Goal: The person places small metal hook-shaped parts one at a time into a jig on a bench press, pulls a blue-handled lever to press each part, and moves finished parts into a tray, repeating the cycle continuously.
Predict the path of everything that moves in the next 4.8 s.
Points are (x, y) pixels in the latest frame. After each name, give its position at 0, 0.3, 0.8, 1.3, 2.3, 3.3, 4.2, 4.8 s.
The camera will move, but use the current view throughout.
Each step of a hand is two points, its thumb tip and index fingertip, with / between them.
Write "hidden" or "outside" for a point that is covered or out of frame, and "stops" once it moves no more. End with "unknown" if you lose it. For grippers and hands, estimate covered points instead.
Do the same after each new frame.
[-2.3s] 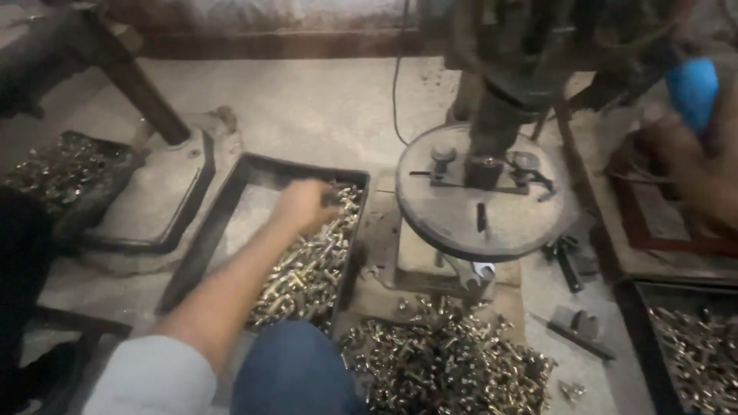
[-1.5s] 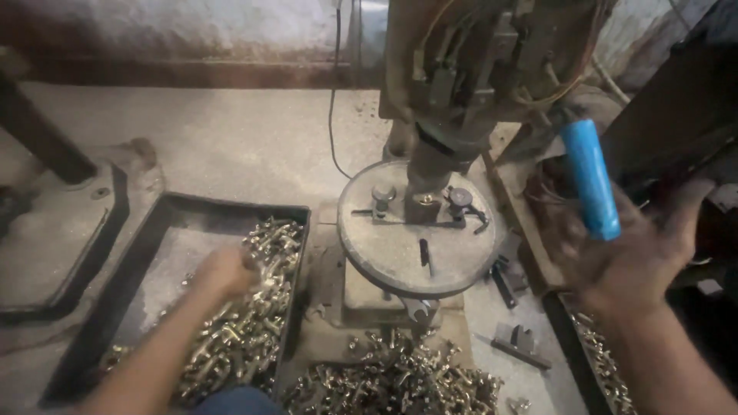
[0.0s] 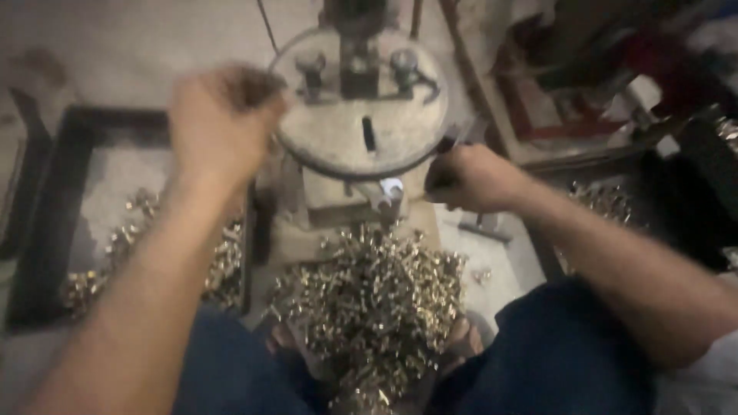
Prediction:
small metal hook part: hidden hidden (411, 231) (403, 247) hidden hidden hidden hidden
small metal hook part: hidden hidden hidden (374, 222) (366, 50) (391, 69) (376, 60) hidden
small metal hook part: hidden hidden hidden hidden hidden hidden (292, 80) (357, 34)
left hand: (285, 97)/(277, 89) (224, 82)/(215, 80) (216, 79)/(210, 74) (370, 253)/(378, 229) (365, 62)/(354, 57) (231, 196)/(216, 185) (297, 87)/(300, 69) (358, 45)/(336, 45)
right hand: (435, 197)/(434, 191) (441, 221)/(443, 217) (411, 241)/(411, 234) (417, 243)/(413, 224) (457, 142)/(471, 103) outside/(510, 30) (352, 84)/(396, 82) outside

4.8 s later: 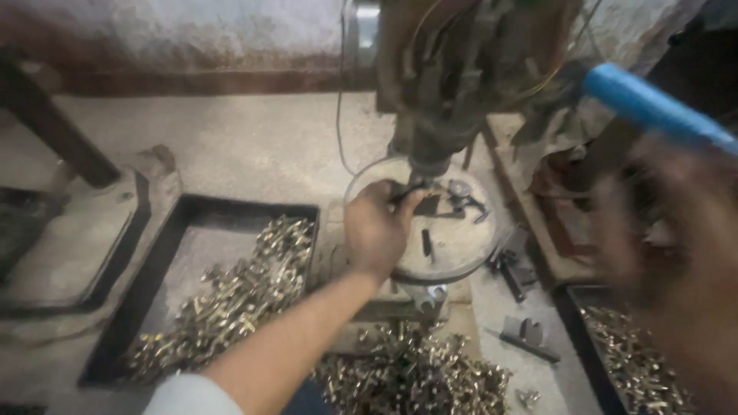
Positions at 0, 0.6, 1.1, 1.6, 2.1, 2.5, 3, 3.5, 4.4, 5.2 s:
blue-handled press lever: (663, 108) (577, 119) (559, 142) (518, 140) (670, 67) (670, 67) (606, 117) (540, 147) (646, 112) (585, 142)
small metal hook part: (422, 187) (403, 206) (425, 196) (425, 196) (423, 185) hidden hidden hidden hidden hidden
small metal hook part: hidden hidden hidden hidden (298, 205) (424, 196) (426, 201) (426, 201) (428, 186) hidden
small metal hook part: hidden hidden hidden hidden hidden hidden hidden hidden (338, 217) (420, 193)
left hand: (422, 192)/(403, 190) (405, 213)/(385, 221) (295, 260)/(281, 254) (302, 273)/(301, 262) (304, 222)/(291, 203) (429, 219)/(424, 208) (385, 195)/(361, 193) (278, 273)/(275, 273) (333, 225)/(335, 212) (415, 194)/(391, 188)
right hand: (603, 190)/(632, 169) (567, 125)/(609, 95) (558, 174)/(572, 198) (538, 154)/(561, 168) (402, 202)/(439, 198) (459, 242)/(496, 221) (616, 160)/(637, 143) (540, 171)/(552, 173) (405, 202)/(441, 209) unknown

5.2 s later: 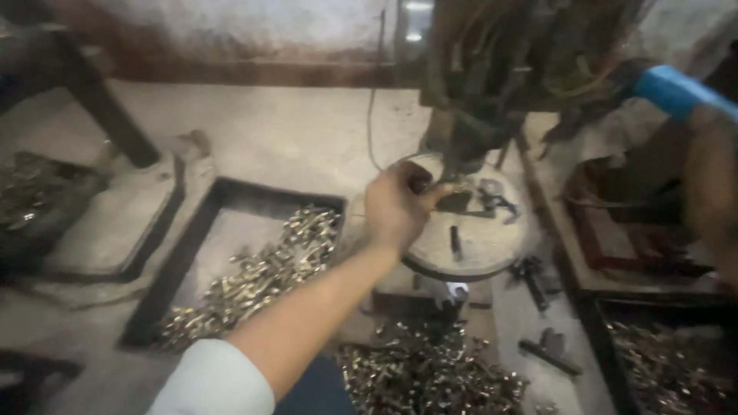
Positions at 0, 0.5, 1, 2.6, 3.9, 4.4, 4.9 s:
blue-handled press lever: (632, 145) (600, 157) (623, 164) (630, 134) (703, 115) (703, 115) (656, 123)
small metal hook part: hidden hidden (316, 192) (457, 186) (456, 175) hidden hidden
small metal hook part: hidden hidden hidden hidden (334, 202) (457, 190) (462, 194)
left hand: (447, 187)/(423, 179) (293, 217)/(299, 207) (311, 196)/(307, 190) (349, 172)/(336, 171) (325, 205)/(325, 197) (455, 203)/(450, 194) (371, 182)/(359, 179)

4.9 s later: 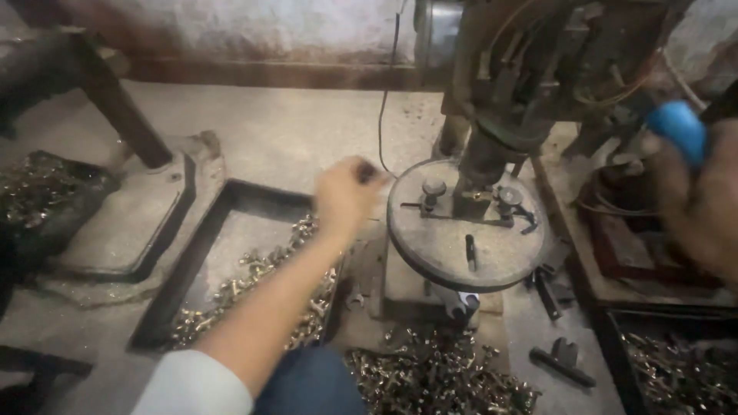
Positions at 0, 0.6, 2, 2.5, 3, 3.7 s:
blue-handled press lever: (680, 131) (610, 143) outside outside (630, 142) (713, 140)
small metal hook part: hidden hidden (483, 211) (475, 182) stops
left hand: (386, 182)/(374, 178) (340, 222)/(343, 224) (477, 215)/(483, 204) (469, 184)/(443, 182) (329, 221)/(321, 214) (297, 173)/(306, 183)
right hand: (661, 160)/(694, 157) (594, 145)/(614, 155) (564, 256)/(602, 235) (648, 241)/(689, 225) (603, 163)/(619, 164) (717, 197)/(614, 193)

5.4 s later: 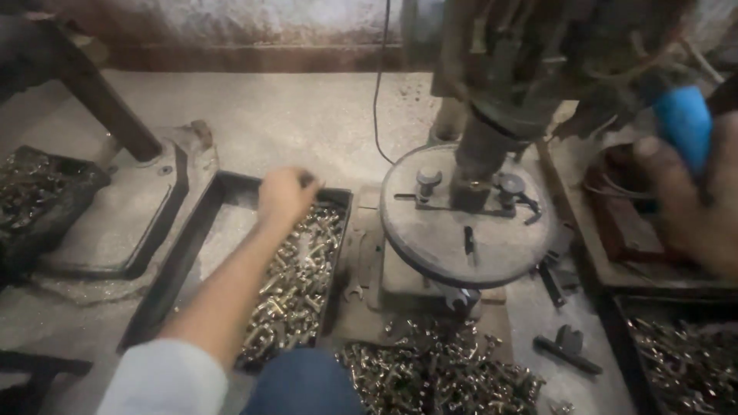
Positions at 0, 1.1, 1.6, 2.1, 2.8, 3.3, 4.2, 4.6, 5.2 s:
blue-handled press lever: (685, 127) outside outside outside outside outside (709, 108) (630, 118) (717, 127)
small metal hook part: (475, 186) (475, 186) (465, 160) (480, 177) hidden hidden hidden hidden hidden
small metal hook part: hidden (361, 170) (416, 178) (361, 115) (435, 166) (479, 165) (481, 171) stops
left hand: (326, 183)/(313, 182) (358, 184)/(359, 167) (421, 182)/(403, 166) (377, 127)/(370, 124) (424, 191)/(421, 177) (477, 182)/(460, 176) (263, 257)/(247, 246) (259, 314)/(251, 303) (284, 196)/(268, 174)
right hand: (640, 146)/(688, 141) (475, 212)/(511, 192) (448, 188)/(494, 192) (455, 206)/(502, 212) (490, 312)/(494, 287) (500, 322)/(505, 304) (644, 127)/(704, 128) (594, 117)/(622, 108) outside/(610, 157)

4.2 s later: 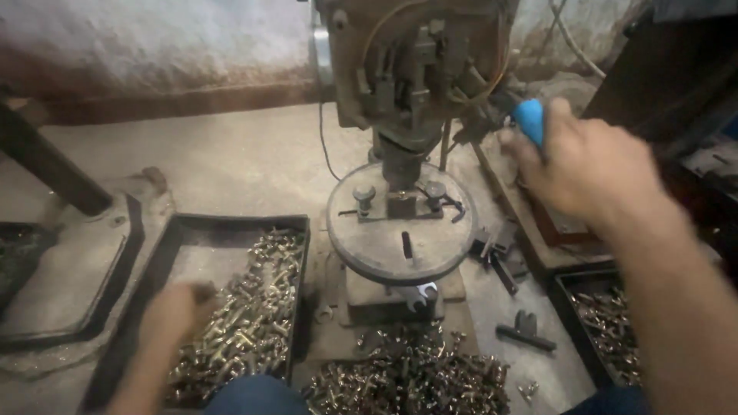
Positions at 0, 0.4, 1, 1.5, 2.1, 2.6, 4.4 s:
blue-handled press lever: (532, 124) (492, 135) (556, 134) (596, 104) (596, 104) hidden (533, 136)
small metal hook part: hidden hidden (234, 232) (360, 195) (358, 198) (407, 192) (426, 200)
left hand: (221, 302)/(203, 294) (226, 363)/(217, 352) (232, 239)/(214, 221) (351, 202)/(350, 196) (351, 207)/(346, 199) (385, 220)/(383, 190) (281, 267)/(286, 264)
right hand: (512, 140)/(556, 134) (479, 135)/(498, 125) (582, 144)/(499, 165) (385, 215)/(420, 213) (386, 248)/(414, 247) (482, 348)/(499, 332) (525, 163)/(535, 159)

